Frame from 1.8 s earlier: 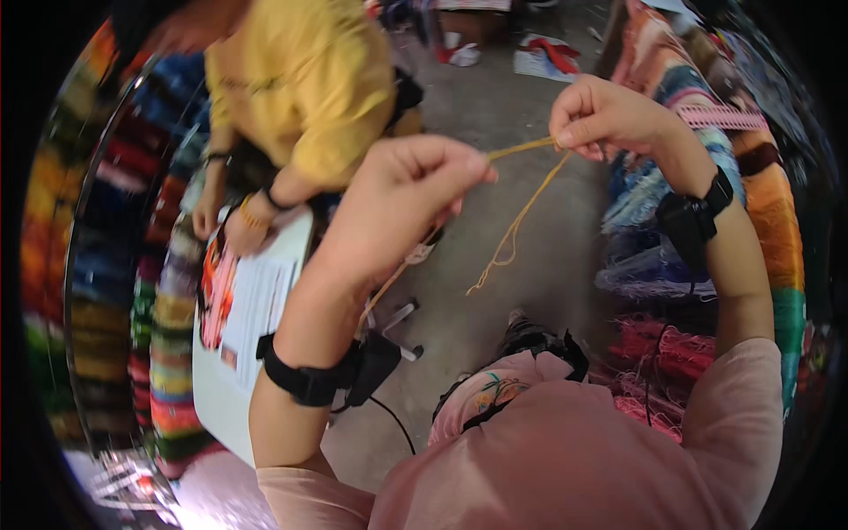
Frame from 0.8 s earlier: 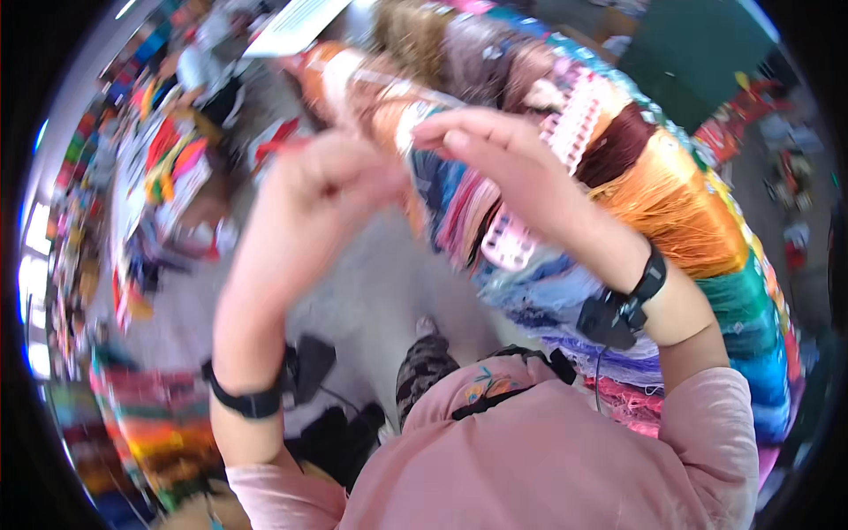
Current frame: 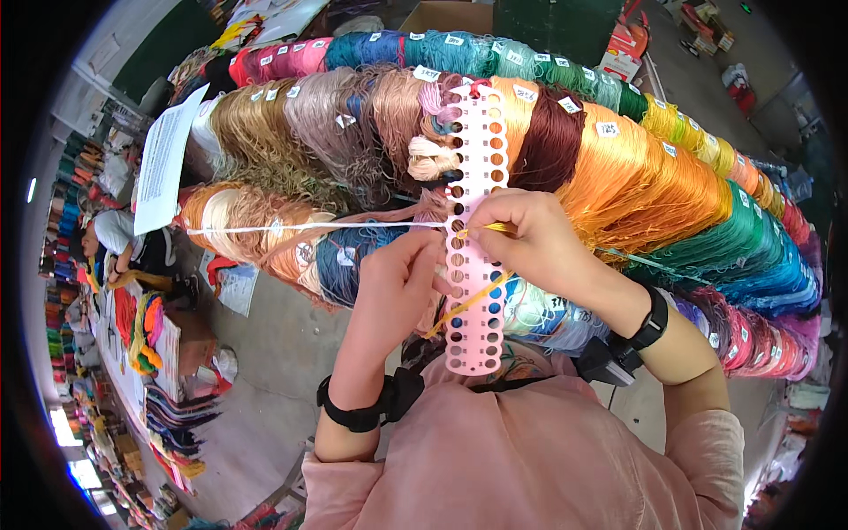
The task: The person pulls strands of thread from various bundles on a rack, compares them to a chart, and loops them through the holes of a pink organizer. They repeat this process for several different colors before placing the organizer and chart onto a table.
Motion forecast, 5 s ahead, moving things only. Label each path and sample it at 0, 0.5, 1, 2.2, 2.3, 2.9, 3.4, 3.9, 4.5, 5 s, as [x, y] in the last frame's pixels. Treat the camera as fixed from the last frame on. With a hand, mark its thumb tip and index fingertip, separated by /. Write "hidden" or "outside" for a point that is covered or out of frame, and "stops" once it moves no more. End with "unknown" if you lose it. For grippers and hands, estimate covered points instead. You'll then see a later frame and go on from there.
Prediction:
golden yellow thread strand: [488, 229] [492, 238] [452, 240] [280, 290] stops
pink perforated thread organizer: [474, 228] [485, 225] [482, 226] [486, 227] [453, 225] stops
printed paper color chart: [164, 159] [164, 159] [164, 159] [164, 159] [164, 159] [179, 166] [191, 178] [200, 181] [206, 187] [213, 187]
left hand: [432, 248]/[442, 244] [458, 239]/[461, 249] [388, 246]/[416, 239] [131, 241]/[133, 236] [132, 220]/[139, 221] [155, 222]/[161, 217] [172, 242]/[173, 229] [182, 254]/[179, 235] [182, 263]/[182, 244] [183, 264]/[183, 245]
right hand: [482, 236]/[478, 231] [490, 244]/[490, 237] [487, 270]/[493, 269] [493, 295]/[485, 261] [457, 305]/[448, 269] [171, 409]/[167, 402] [189, 412]/[183, 405] [251, 402]/[239, 381] [343, 416]/[325, 380] [579, 240]/[580, 217]

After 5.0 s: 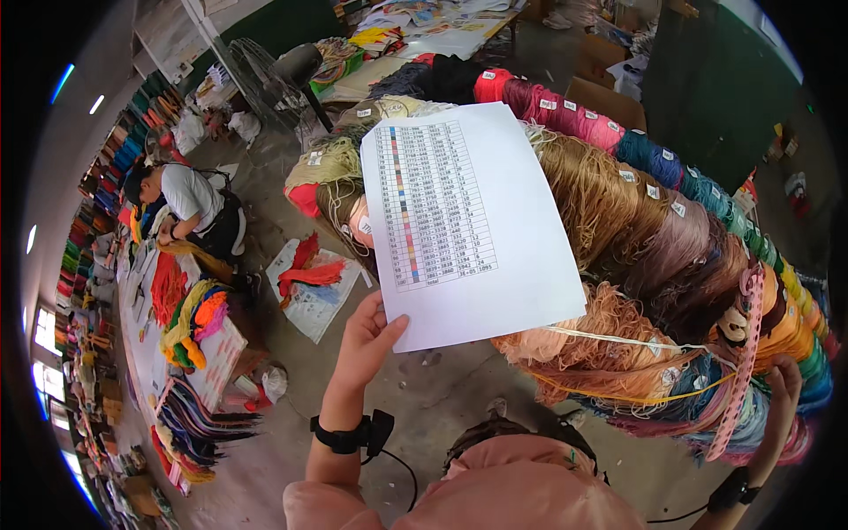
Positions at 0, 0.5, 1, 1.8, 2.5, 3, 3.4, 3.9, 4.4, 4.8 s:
printed paper color chart: [469, 228] [470, 229] [467, 228] [408, 195] [528, 118] stops
blue-violet thread strand: hidden hidden hidden hidden hidden hidden [680, 168] [696, 157] [698, 156] [674, 144]
left hand: [404, 319]/[400, 289] [393, 315]/[395, 290] [383, 293]/[397, 277] [334, 222]/[339, 211] [662, 78]/[659, 82] [703, 73]/[708, 81] [677, 147]/[679, 161] [696, 139]/[700, 151] [700, 135]/[698, 143] [684, 114]/[682, 117]
right hand: [775, 373]/[776, 360] [757, 374]/[766, 353] [775, 364]/[786, 334] [744, 198]/[738, 188] [675, 177]/[675, 181] [676, 172]/[677, 178] [691, 161]/[689, 162] [704, 163]/[702, 162] [703, 161]/[699, 161] [688, 168]/[687, 169]

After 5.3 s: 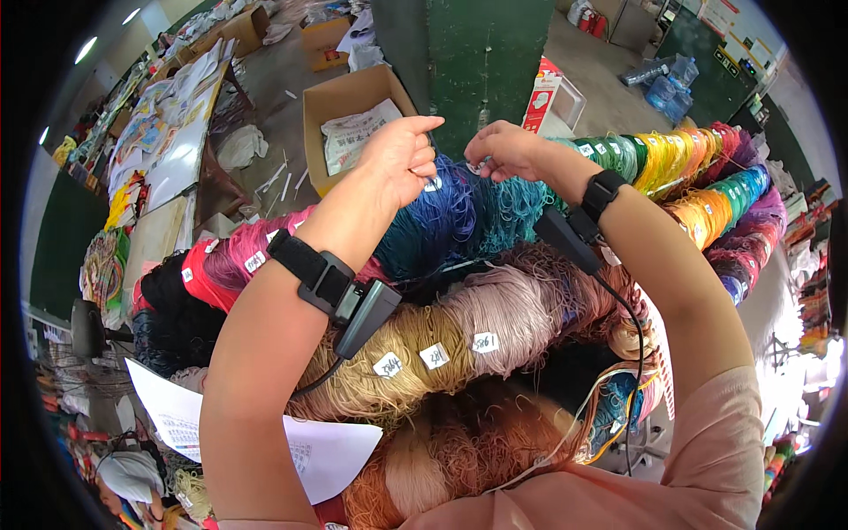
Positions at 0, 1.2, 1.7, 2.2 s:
blue-violet thread strand: [436, 166] [470, 159] stops
left hand: [440, 119]/[407, 132] [462, 133]/[464, 141] [462, 137]/[466, 141] [459, 137]/[459, 144]
right hand: [466, 159]/[463, 159] [476, 150]/[468, 160] stops

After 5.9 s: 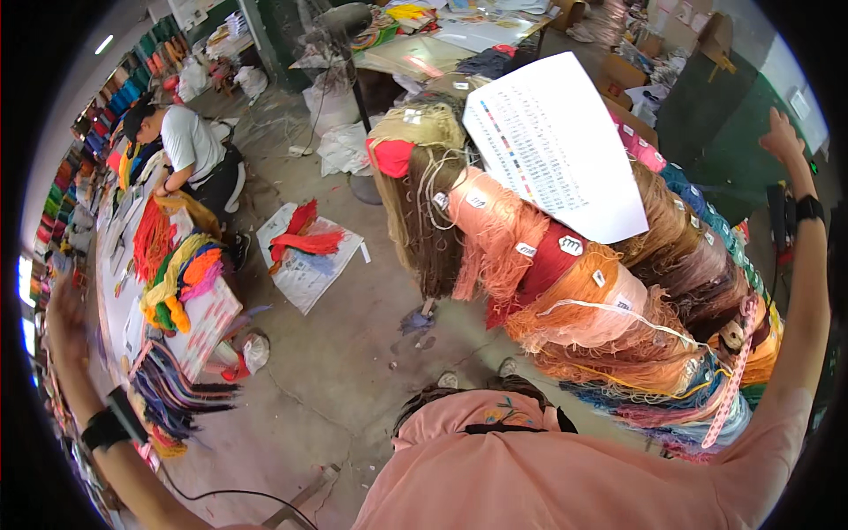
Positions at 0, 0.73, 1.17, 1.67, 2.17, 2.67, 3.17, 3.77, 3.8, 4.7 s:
pink perforated thread organizer: [737, 371] [737, 371] [737, 371] [737, 371] [737, 371] [737, 371] [733, 380] [735, 384] [735, 384] [730, 390]
blue-violet thread strand: hidden [444, 280] [476, 230] [491, 201] [583, 332] [629, 416] [683, 401] [685, 396] [685, 396] [673, 378]
left hand: [61, 281]/[66, 279] [396, 263]/[464, 260] [443, 250]/[455, 224] [482, 243]/[484, 248] [590, 348]/[602, 348] [711, 408]/[713, 404] [723, 382]/[720, 380] [725, 385]/[723, 389] [726, 385]/[723, 390] [723, 378]/[725, 381]
right hand: [769, 135]/[774, 120] [451, 291]/[438, 292] [472, 264]/[476, 278] [501, 232]/[499, 251] [638, 338]/[616, 298] [716, 427]/[722, 421] [732, 385]/[731, 384] [735, 390]/[735, 386] [735, 390]/[735, 386] [718, 408]/[723, 407]

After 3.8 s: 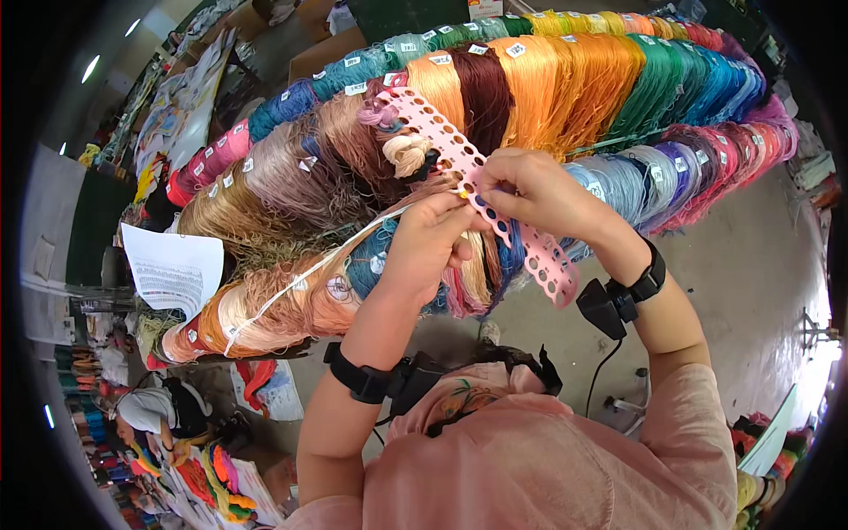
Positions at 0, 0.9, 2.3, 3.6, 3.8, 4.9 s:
pink perforated thread organizer: [482, 192] [483, 209] [503, 156] [336, 208] [336, 213] hidden
blue-violet thread strand: [506, 232] [460, 240] [496, 290] hidden hidden hidden
left hand: [472, 209]/[481, 215] [410, 239]/[436, 224] [172, 352]/[171, 347] [182, 341]/[173, 337] [181, 343]/[173, 338] [282, 467]/[286, 465]
right hand: [492, 198]/[493, 189] [506, 238]/[513, 230] [556, 204]/[538, 156] [343, 201]/[339, 197] [340, 207]/[339, 198] [233, 441]/[238, 440]

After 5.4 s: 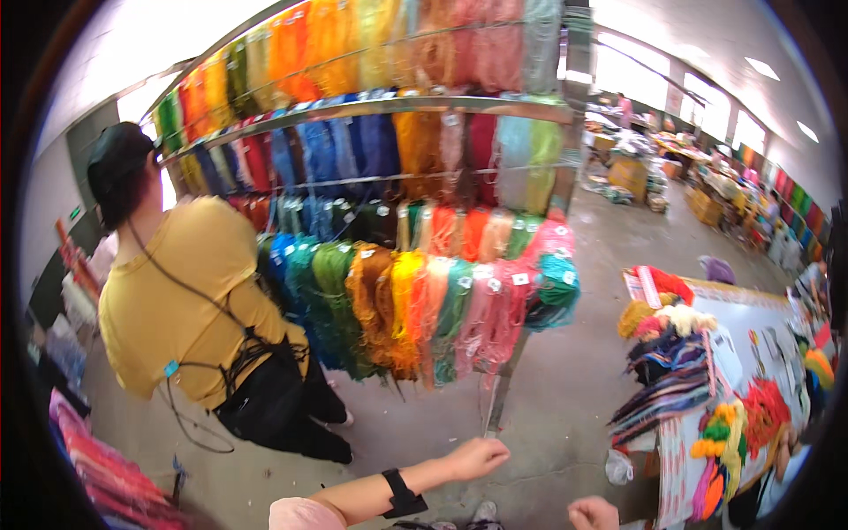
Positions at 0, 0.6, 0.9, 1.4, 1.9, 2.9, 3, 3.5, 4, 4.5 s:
left hand: [506, 459]/[506, 456] [396, 285]/[400, 278] [371, 257]/[374, 251] [367, 241]/[371, 236] [361, 188]/[365, 181] [361, 135]/[361, 135] [363, 134]/[360, 132] [362, 127]/[359, 129] [371, 126]/[371, 130] [364, 138]/[370, 137]
right hand: [577, 514]/[575, 508] [461, 287]/[448, 285] [359, 153]/[352, 152] [377, 133]/[379, 132] [381, 132]/[378, 135] [381, 132]/[380, 136] [380, 132]/[380, 137] [380, 135]/[376, 137] stops

